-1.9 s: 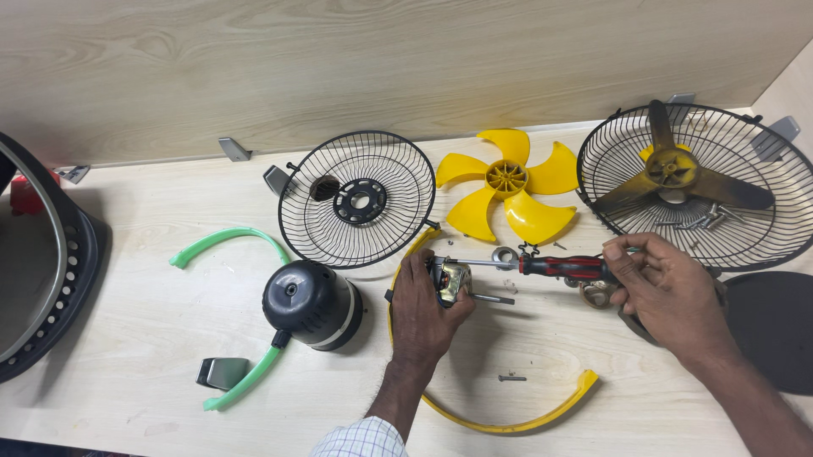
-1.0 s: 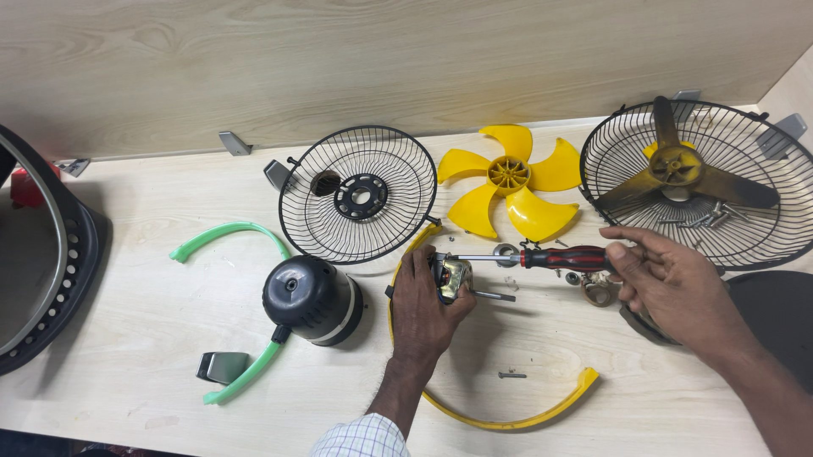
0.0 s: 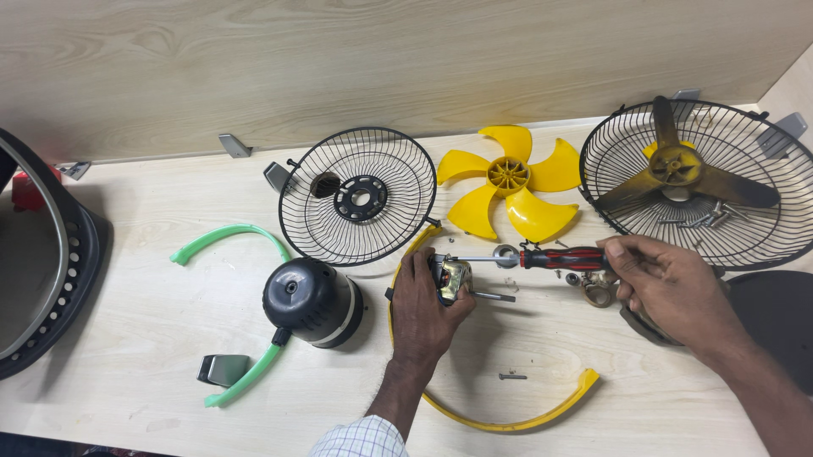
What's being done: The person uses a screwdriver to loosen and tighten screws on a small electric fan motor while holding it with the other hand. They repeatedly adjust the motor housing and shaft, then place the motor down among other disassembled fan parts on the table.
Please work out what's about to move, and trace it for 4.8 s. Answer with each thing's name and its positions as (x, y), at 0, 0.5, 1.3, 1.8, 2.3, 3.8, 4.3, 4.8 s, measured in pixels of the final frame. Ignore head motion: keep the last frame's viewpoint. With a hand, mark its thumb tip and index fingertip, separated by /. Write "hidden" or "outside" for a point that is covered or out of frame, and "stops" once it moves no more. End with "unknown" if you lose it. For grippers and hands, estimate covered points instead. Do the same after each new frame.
right hand: (604, 250)/(599, 255) (601, 269)/(602, 247) (606, 252)/(600, 257) (608, 261)/(609, 257) (613, 245)/(600, 253) (606, 256)/(602, 273) (605, 261)/(603, 254) (613, 253)/(615, 296)

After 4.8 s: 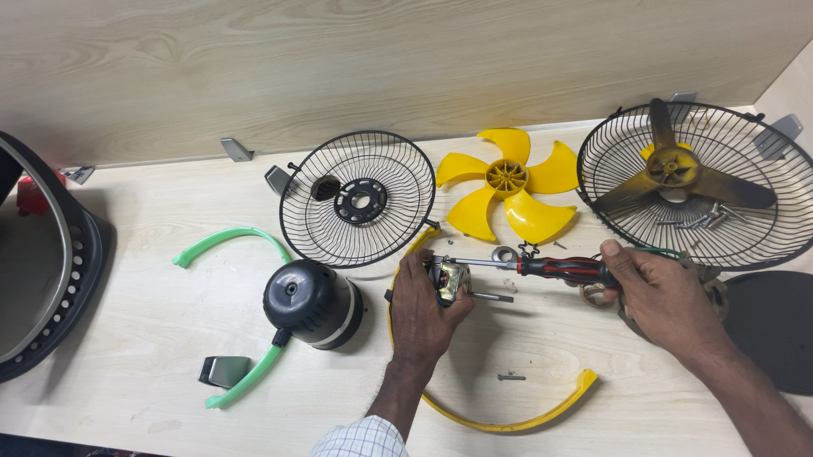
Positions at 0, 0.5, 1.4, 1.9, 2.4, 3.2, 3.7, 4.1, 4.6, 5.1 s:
red and black screwdriver: (542, 267) (540, 267) (533, 293) (530, 298) (534, 298) (526, 299) stops
right hand: (609, 254)/(611, 297) (591, 272)/(593, 253) (552, 328)/(551, 283) (541, 330)/(537, 287) (551, 296)/(538, 293) (537, 306)/(532, 299) (531, 319)/(534, 298) (529, 317)/(524, 285) (536, 301)/(534, 299) (535, 324)/(533, 290)

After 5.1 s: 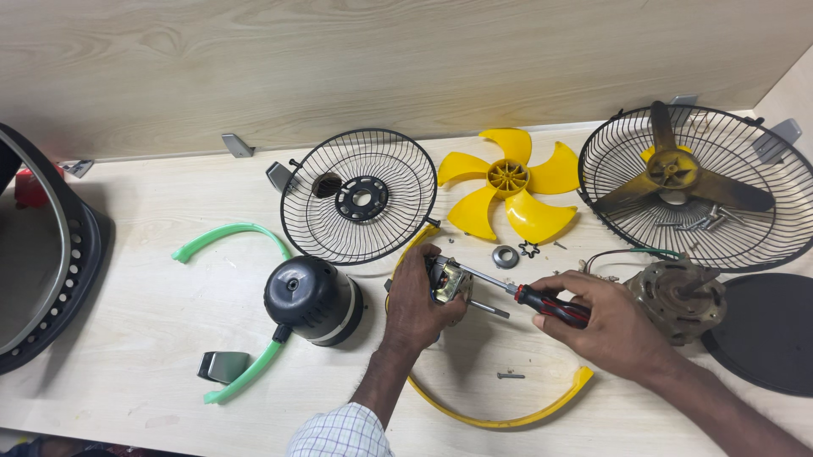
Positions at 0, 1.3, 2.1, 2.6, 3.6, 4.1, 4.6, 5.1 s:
red and black screwdriver: (525, 294) (555, 288) (518, 294) (519, 301) (535, 298) (544, 296) stops
small shiny fan motor with blue wire: (450, 282) (449, 282) (447, 288) (440, 288) (471, 287) (484, 279) (490, 274) (490, 273)
left hand: (463, 301)/(434, 251) (469, 300)/(418, 247) (469, 306)/(411, 260) (472, 321)/(403, 272) (465, 286)/(457, 286) (471, 276)/(462, 277) (473, 272)/(438, 260) (446, 296)/(442, 299)
right hand: (532, 321)/(530, 288) (557, 315)/(563, 284) (535, 331)/(528, 296) (499, 334)/(499, 283) (507, 274)/(506, 255) (677, 228)/(695, 214) (678, 238)/(696, 227) (680, 239)/(700, 230)

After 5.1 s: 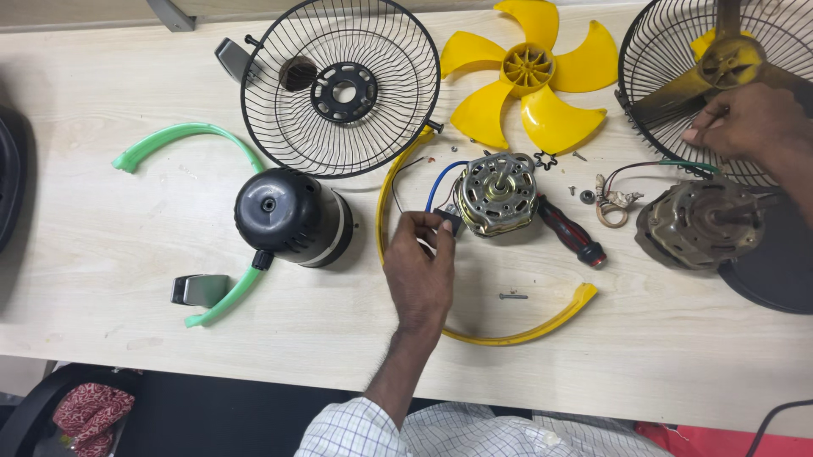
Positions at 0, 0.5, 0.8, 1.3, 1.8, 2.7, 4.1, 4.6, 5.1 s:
small metal screw: hidden hidden hidden (725, 76) (496, 217) (485, 239) hidden hidden hidden
left hand: (446, 224)/(439, 225) (476, 229)/(465, 229) (473, 232)/(466, 230) (476, 228)/(466, 225) (479, 238)/(468, 225) (470, 231)/(471, 228) (475, 234)/(465, 220) (478, 234)/(465, 221) (470, 234)/(456, 224)
right hand: (687, 144)/(709, 134) (704, 149)/(725, 133) (698, 146)/(719, 143) (754, 48)/(763, 39) (504, 215)/(499, 197) (496, 247)/(497, 230) (496, 256)/(479, 227) (499, 259)/(475, 231) (494, 246)/(472, 228)

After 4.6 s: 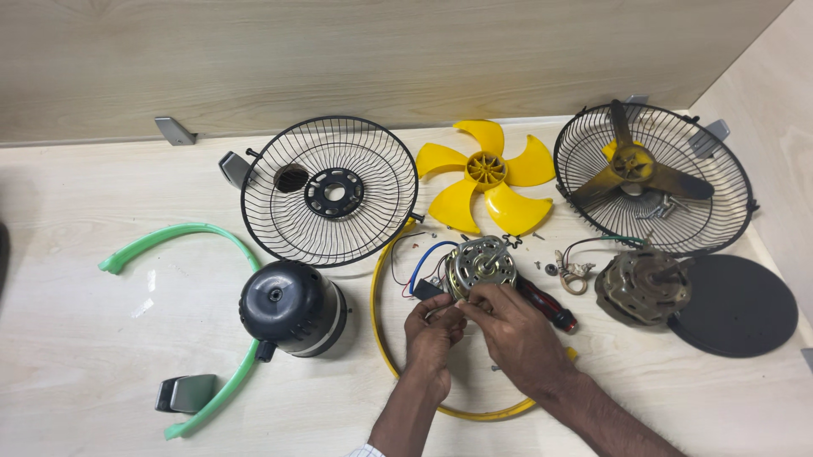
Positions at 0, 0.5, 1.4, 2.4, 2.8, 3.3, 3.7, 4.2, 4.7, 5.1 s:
small shiny fan motor with blue wire: (480, 268) (473, 265) (476, 263) (476, 272) (475, 276) (474, 272) (474, 275) (472, 277) (462, 275) (453, 269)
left hand: (461, 309)/(447, 299) (454, 310)/(439, 303) (454, 298)/(443, 302) (465, 302)/(446, 301) (461, 308)/(446, 304) (462, 306)/(457, 311) (460, 308)/(462, 314) (458, 308)/(453, 308) (453, 298)/(443, 308) (460, 291)/(439, 285)
right hand: (486, 328)/(462, 304) (480, 316)/(461, 301) (479, 315)/(457, 300) (478, 285)/(503, 256) (477, 292)/(492, 264) (479, 292)/(491, 264) (477, 290)/(498, 260) (477, 293)/(493, 269) (482, 282)/(467, 289) (485, 295)/(465, 309)

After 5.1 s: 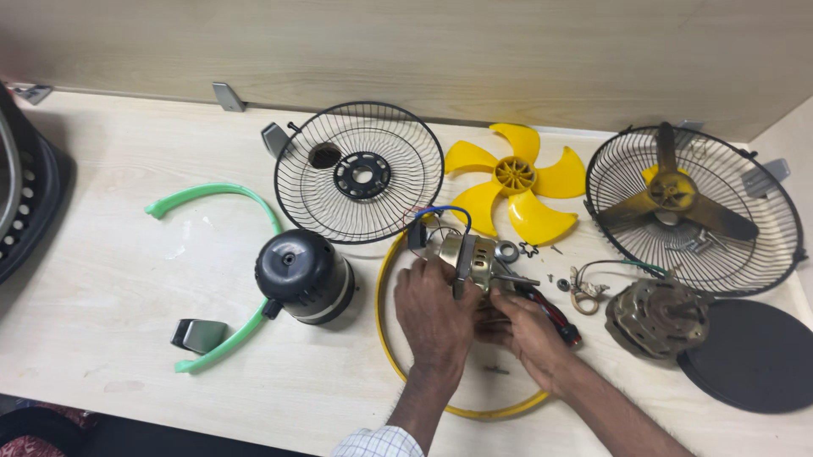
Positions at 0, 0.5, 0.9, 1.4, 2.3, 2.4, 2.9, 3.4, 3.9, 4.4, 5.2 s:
small shiny fan motor with blue wire: (467, 261) (465, 266) (474, 261) (498, 253) stops
curved yellow plastic strip: (404, 377) (404, 377) (404, 377) (404, 377) (404, 377) (404, 377) (404, 377) (404, 377) (404, 377) (404, 377) (421, 375)
left hand: (470, 283)/(450, 272) (462, 288)/(442, 276) (477, 284)/(453, 269) (503, 275)/(475, 256) (432, 279)/(431, 262) (435, 277)/(427, 248) (450, 253)/(443, 223) (451, 249)/(450, 221) (449, 258)/(453, 230) (404, 270)/(390, 240) (398, 271)/(411, 222)
right hand: (496, 293)/(474, 304) (538, 304)/(536, 296) (536, 265)/(537, 255) (509, 276)/(526, 252) (491, 288)/(543, 239) (492, 287)/(547, 256) (493, 286)/(523, 284) (500, 286)/(523, 279) (498, 285)/(521, 276) (502, 282)/(525, 277) (569, 340)/(598, 321)

